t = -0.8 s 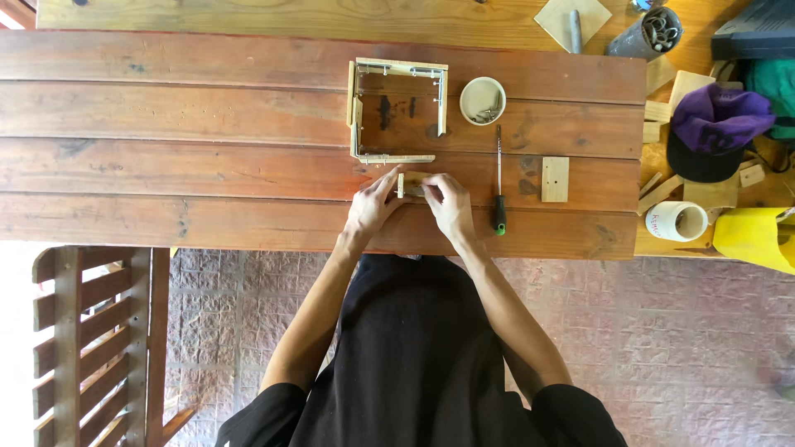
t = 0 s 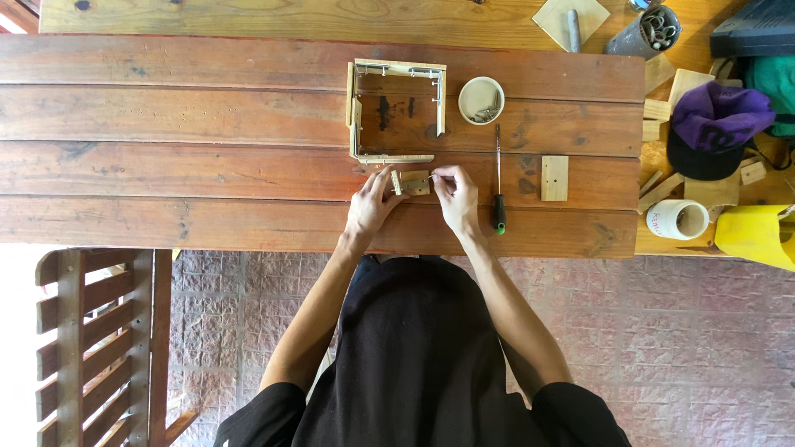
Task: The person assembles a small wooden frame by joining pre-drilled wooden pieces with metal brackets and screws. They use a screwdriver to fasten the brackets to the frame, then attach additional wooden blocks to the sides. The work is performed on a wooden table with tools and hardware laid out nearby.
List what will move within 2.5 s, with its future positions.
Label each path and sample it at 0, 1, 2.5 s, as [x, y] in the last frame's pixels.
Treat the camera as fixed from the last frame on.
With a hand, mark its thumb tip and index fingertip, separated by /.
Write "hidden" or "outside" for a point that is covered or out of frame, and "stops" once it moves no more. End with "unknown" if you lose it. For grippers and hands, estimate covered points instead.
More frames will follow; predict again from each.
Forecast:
metal screw: [431, 176] [412, 190] [409, 191]
right hand: [435, 182]/[437, 176] [425, 193]/[423, 191] [416, 195]/[424, 191]

